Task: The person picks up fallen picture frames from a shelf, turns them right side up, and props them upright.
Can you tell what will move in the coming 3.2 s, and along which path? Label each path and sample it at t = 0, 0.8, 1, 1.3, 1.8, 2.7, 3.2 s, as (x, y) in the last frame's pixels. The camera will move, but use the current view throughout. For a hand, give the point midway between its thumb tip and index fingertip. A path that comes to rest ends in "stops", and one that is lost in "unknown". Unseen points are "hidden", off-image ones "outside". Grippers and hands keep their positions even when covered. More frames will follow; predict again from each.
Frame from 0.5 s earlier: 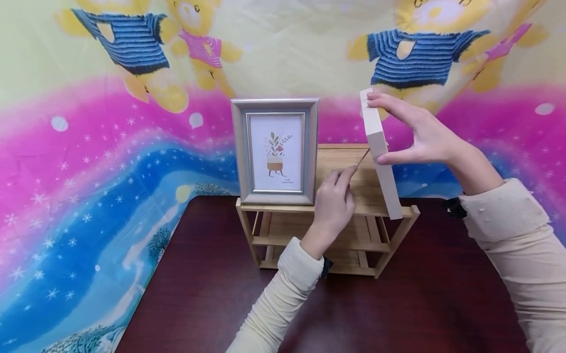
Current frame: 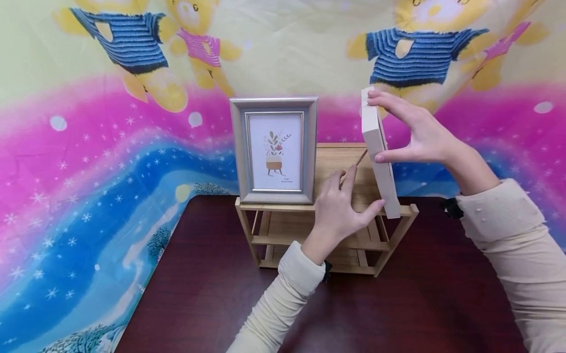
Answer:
left hand: (373, 184) (377, 182) (377, 182) (377, 182) (374, 179) (362, 176) (351, 176)
right hand: (376, 130) (374, 125) (378, 114) (381, 98) (386, 88) (399, 92) (409, 94)

